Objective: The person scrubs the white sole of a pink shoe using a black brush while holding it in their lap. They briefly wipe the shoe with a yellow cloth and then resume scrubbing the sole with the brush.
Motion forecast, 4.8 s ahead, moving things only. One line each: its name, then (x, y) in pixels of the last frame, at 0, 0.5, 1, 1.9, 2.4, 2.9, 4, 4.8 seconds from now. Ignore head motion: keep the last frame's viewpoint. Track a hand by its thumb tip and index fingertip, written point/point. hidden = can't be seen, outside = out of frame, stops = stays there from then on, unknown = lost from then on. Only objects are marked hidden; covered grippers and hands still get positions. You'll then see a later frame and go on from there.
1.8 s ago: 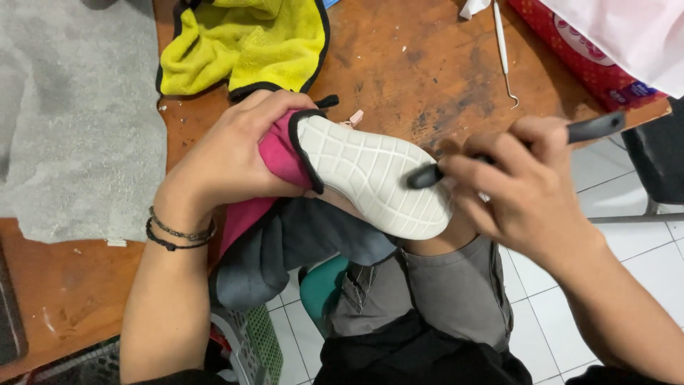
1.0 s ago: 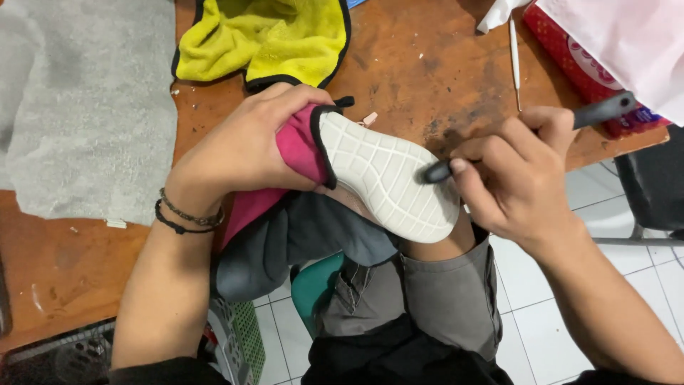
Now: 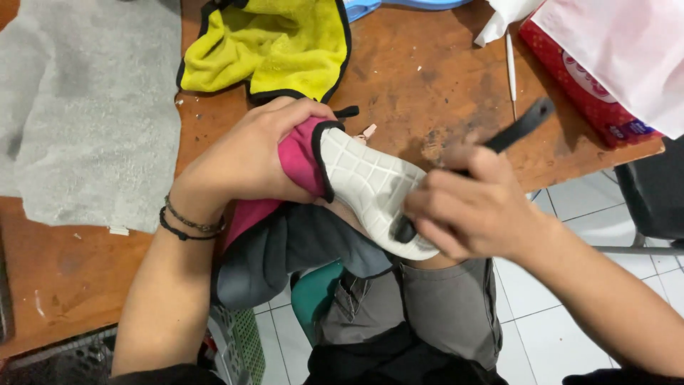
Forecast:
pink shoe with white sole: (378, 192) (379, 188) (391, 190) (389, 205) (388, 203) (374, 185) (386, 192) (377, 177)
black brush: (472, 166) (480, 149) (494, 123) (407, 94) (377, 81) (459, 127) (404, 88) (477, 142)
left hand: (324, 205)/(337, 124) (327, 200)/(336, 123) (333, 201)/(336, 120) (329, 203)/(333, 119) (331, 203)/(333, 118) (335, 202)/(334, 121) stops
right hand: (426, 200)/(420, 200) (429, 178)/(426, 187) (431, 155)/(433, 155) (364, 127)/(364, 132) (345, 112)/(342, 110) (405, 149)/(400, 146) (365, 88)/(363, 79) (414, 159)/(433, 145)

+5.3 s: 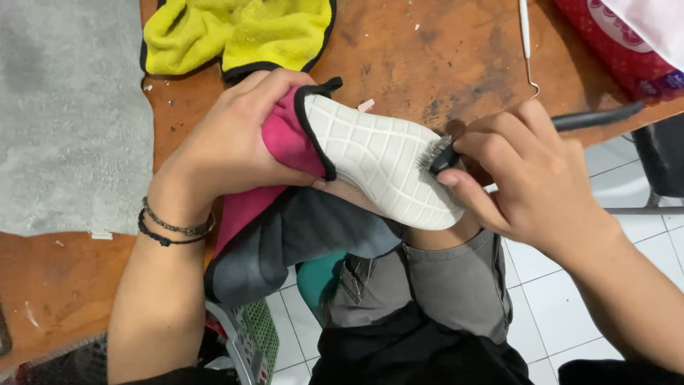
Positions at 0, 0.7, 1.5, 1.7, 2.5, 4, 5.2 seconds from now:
black brush: (534, 128) (537, 212) (577, 155) (549, 153) (556, 137) (562, 138) (465, 81)
right hand: (444, 173)/(470, 148) (491, 219)/(490, 219) (517, 181)/(503, 183) (496, 204)/(471, 196) (509, 182)/(498, 184) (509, 188)/(497, 188) (430, 84)/(428, 75)

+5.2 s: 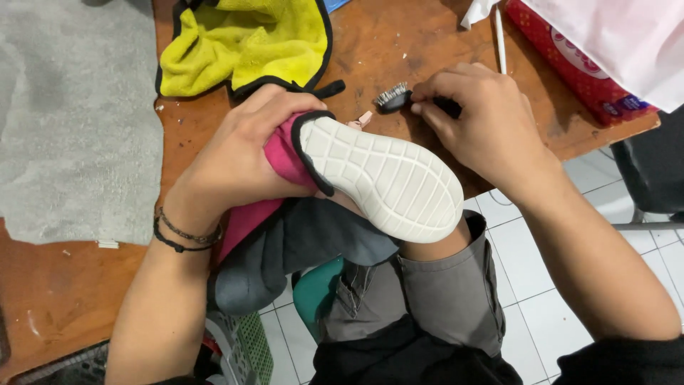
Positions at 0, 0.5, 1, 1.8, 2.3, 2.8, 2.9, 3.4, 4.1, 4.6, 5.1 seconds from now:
black brush: (449, 105) (441, 105) (441, 105) (441, 105) (441, 105) (441, 105) (441, 105) (533, 156) (538, 156) (509, 143) (483, 166)
white foam bottle: hidden hidden (522, 94) (484, 206) (452, 104) (423, 8) stops

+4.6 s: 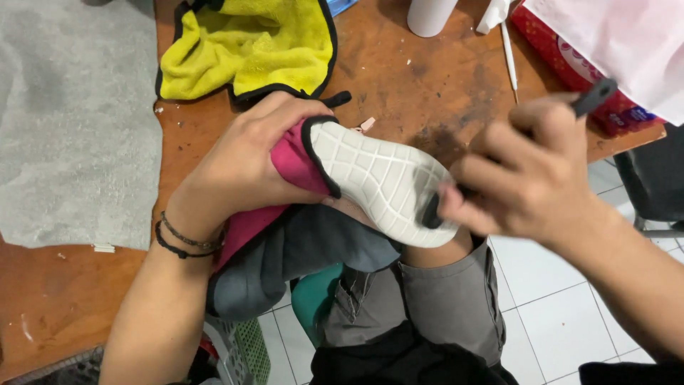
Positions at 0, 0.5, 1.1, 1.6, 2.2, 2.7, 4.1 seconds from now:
black brush: (518, 152) (490, 176) (509, 166) (497, 153) (487, 158) (501, 119) (488, 105)
right hand: (445, 180)/(484, 176) (434, 191)/(459, 197) (452, 178)/(483, 188) (449, 168)/(474, 184) (449, 168)/(470, 179) (440, 149)/(462, 164) (436, 136)/(463, 146)

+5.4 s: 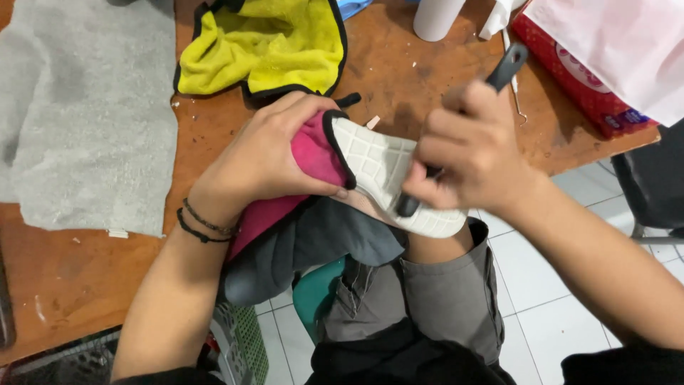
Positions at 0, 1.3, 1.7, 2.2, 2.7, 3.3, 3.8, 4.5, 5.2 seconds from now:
black brush: (462, 130) (448, 147) (470, 107) (456, 136) (500, 80) (484, 71) (489, 68) (526, 99) (509, 139)
left hand: (346, 192)/(336, 105) (347, 191)/(337, 103) (347, 193)/(339, 105) (347, 195)/(345, 110) stops
right hand: (418, 137)/(445, 150) (407, 163)/(441, 171) (420, 135)/(449, 145) (416, 144)/(447, 162) (446, 101)/(474, 115) (438, 91)/(461, 102) (445, 94)/(473, 104) (447, 135)/(478, 148) (449, 154)/(475, 174)

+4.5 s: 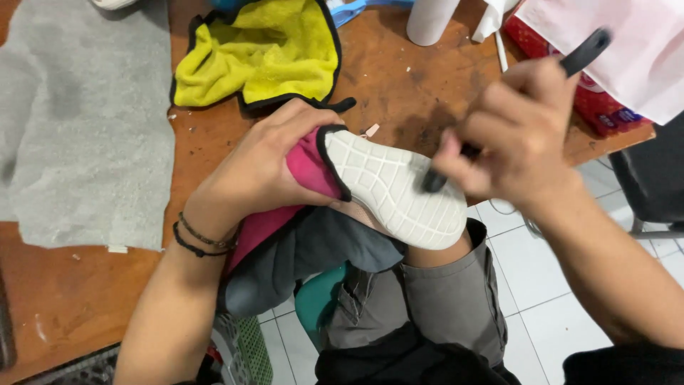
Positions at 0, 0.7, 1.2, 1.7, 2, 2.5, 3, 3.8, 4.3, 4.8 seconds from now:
black brush: (515, 110) (500, 149) (484, 157) (467, 192) (471, 182) (506, 122) (467, 145) (494, 146) (516, 119) (481, 167)
right hand: (440, 147)/(471, 158) (443, 165)/(470, 184) (428, 185)/(456, 195) (412, 199)/(445, 211) (421, 190)/(446, 201) (433, 157)/(460, 171) (422, 169)/(456, 174) (439, 156)/(467, 173) (451, 142)/(481, 160) (437, 170)/(466, 184)

